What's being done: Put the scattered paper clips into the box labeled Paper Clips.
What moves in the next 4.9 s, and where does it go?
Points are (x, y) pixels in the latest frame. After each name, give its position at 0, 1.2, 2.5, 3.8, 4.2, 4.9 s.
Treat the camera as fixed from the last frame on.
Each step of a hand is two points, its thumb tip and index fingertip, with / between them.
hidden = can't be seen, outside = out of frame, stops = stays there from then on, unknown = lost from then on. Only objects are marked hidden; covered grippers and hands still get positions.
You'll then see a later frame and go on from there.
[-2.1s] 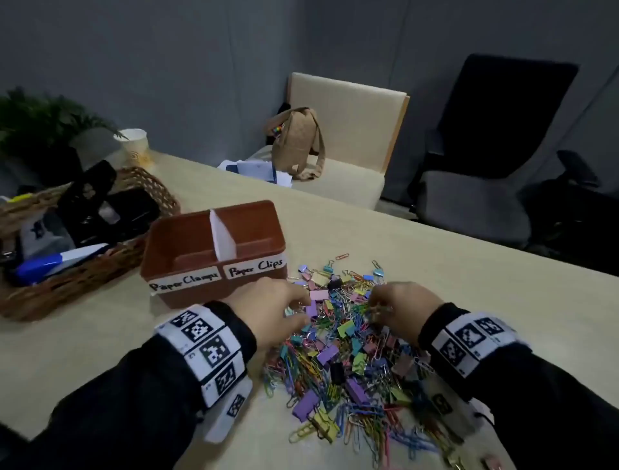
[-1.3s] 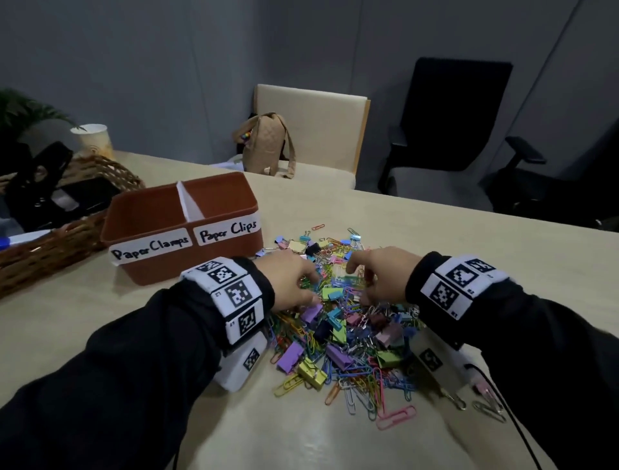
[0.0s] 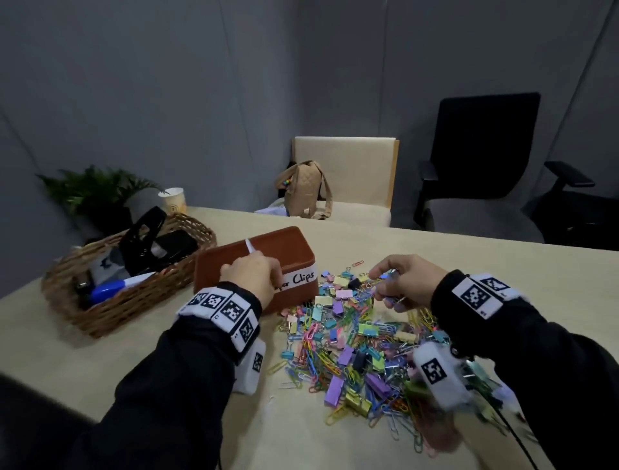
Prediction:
brown divided box: (259, 267) (225, 325) (242, 328) stops
purple paper clip: (387, 275) (361, 268) hidden hidden hidden hidden
left hand: (263, 279)/(282, 284) (233, 320)/(261, 310) (280, 279)/(288, 264) (283, 286)/(287, 282) (292, 292)/(294, 283) (294, 386)/(303, 352)
right hand: (382, 290)/(375, 281) (353, 276)/(344, 261) (311, 277)/(299, 263) (330, 361)/(325, 362) (335, 324)/(331, 329) (333, 343)/(320, 337)

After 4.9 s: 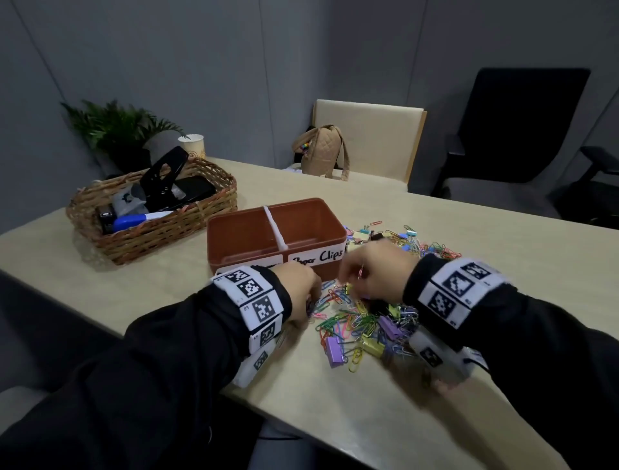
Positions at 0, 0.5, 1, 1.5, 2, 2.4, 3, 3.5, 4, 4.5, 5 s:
pink paper clips: hidden hidden hidden hidden hidden hidden hidden hidden hidden (332, 275) (326, 201)
left hand: (309, 322)/(319, 294) (316, 298)/(320, 297) (321, 230)/(320, 232) (319, 230)/(320, 215) (327, 266)/(316, 263) (342, 294)/(335, 283) (339, 324)/(334, 300) (327, 306)/(322, 301) (298, 237)/(295, 237) (310, 275)/(300, 274) (308, 320)/(306, 304)
right hand: (352, 286)/(339, 279) (348, 316)/(345, 311) (370, 267)/(364, 272) (348, 202)/(347, 201) (329, 239)/(326, 233) (362, 270)/(362, 260) (389, 264)/(380, 248) (351, 287)/(348, 277) (343, 313)/(331, 305) (345, 275)/(344, 279) (331, 214)/(330, 214)

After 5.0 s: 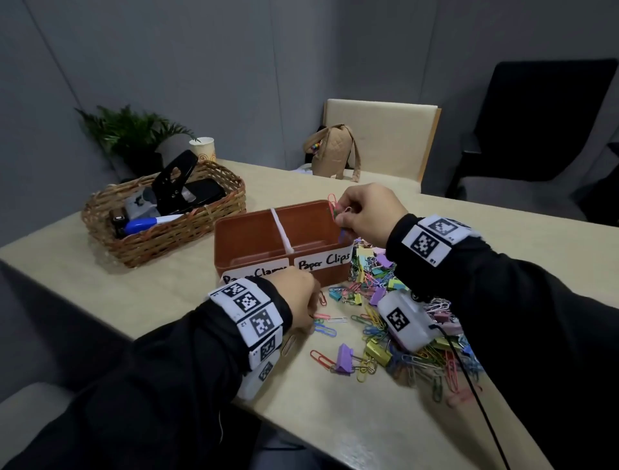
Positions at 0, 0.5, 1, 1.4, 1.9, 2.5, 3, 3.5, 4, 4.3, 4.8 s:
blue paper clip: (324, 330) (332, 326) (335, 314) (334, 237) hidden hidden hidden hidden hidden hidden hidden
red-orange paper clip: (322, 360) (322, 360) (322, 360) (322, 360) (322, 360) (322, 360) (324, 361) (336, 324) hidden hidden hidden
green paper clip: hidden hidden hidden (316, 330) (316, 330) (316, 330) (316, 330) (327, 325) (337, 320) (343, 318) (332, 276)
left hand: (315, 326)/(313, 309) (332, 330)/(331, 308) (334, 314)/(331, 309) (333, 244)/(327, 242) (321, 268)/(313, 267) (307, 330)/(316, 312) (326, 350)/(315, 311) (332, 325)/(334, 300) (336, 328)/(335, 317) (337, 322)/(330, 317) (328, 315)/(327, 312)
right hand: (338, 219)/(337, 219) (376, 302)/(361, 292) (363, 315)/(356, 304) (360, 333)/(349, 308) (357, 320)/(330, 301) (378, 317)/(338, 307) (372, 299)/(353, 295) (355, 331)/(346, 311) (364, 321)/(355, 317) (373, 275)/(369, 277) (335, 229)/(333, 209)

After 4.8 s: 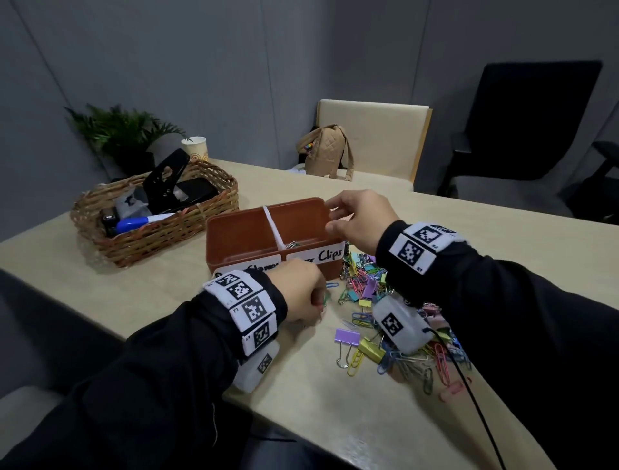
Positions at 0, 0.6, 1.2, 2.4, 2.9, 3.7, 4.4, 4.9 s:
green paper clip: (323, 272) (309, 221) hidden hidden hidden hidden hidden hidden
yellow paper clip: hidden (293, 316) hidden hidden (319, 230) hidden hidden hidden
left hand: (320, 311)/(319, 308) (307, 232)/(307, 226) (301, 330)/(303, 309) (311, 301)/(306, 302) (309, 222)/(321, 224) (355, 344)/(359, 331) (357, 316)/(360, 303) (379, 344)/(370, 329)
right hand: (326, 225)/(324, 206) (361, 318)/(352, 311) (361, 307)/(357, 316) (349, 238)/(342, 233) (380, 311)/(360, 315) (399, 335)/(377, 327) (392, 300)/(377, 282) (385, 296)/(374, 273)

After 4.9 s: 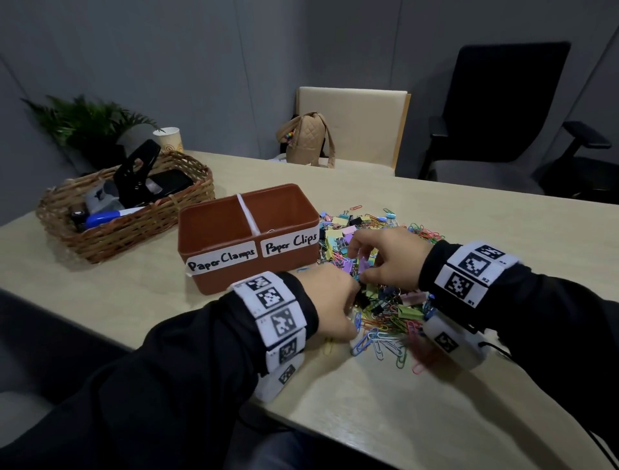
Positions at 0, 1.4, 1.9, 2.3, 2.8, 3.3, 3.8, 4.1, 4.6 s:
blue paper clips: hidden hidden (351, 322) (359, 280) (347, 209) (299, 221) hidden hidden hidden
large blue paper clip: hidden (355, 345) (355, 345) (355, 345) (355, 345) (355, 345) (355, 345) (352, 350) (346, 335)
left hand: (354, 322)/(345, 308) (330, 304)/(343, 300) (336, 321)/(334, 307) (331, 317)/(332, 306) (330, 310)/(337, 304) (330, 307)/(331, 299) (339, 307)/(328, 297) (330, 266)/(326, 270) (285, 212)/(284, 200)
right hand: (359, 276)/(349, 255) (375, 310)/(340, 316) (372, 305)/(345, 306) (375, 275)/(352, 273) (351, 215)/(348, 211) (313, 215)/(305, 196) (378, 315)/(379, 305) (351, 362)/(351, 310) (360, 331)/(356, 322)

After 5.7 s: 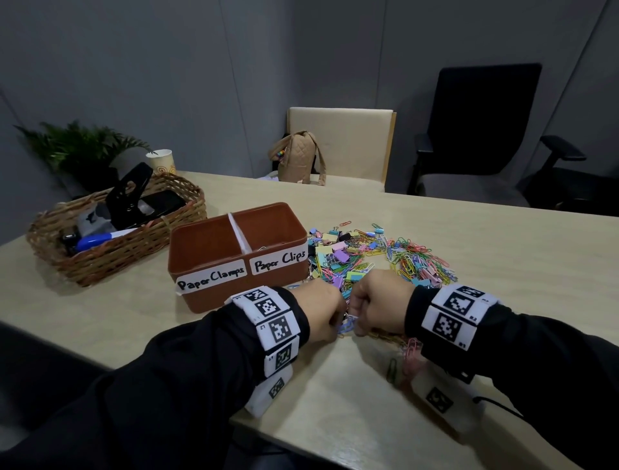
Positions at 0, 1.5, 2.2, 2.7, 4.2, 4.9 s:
left hand: (334, 326)/(337, 323) (355, 308)/(348, 292) (301, 299)/(301, 293) (287, 310)/(290, 297) (315, 312)/(318, 314) (327, 274)/(344, 275)
right hand: (357, 331)/(353, 320) (367, 307)/(361, 284) (369, 285)/(364, 289) (327, 327)/(332, 314) (376, 333)/(370, 315) (357, 271)/(368, 274)

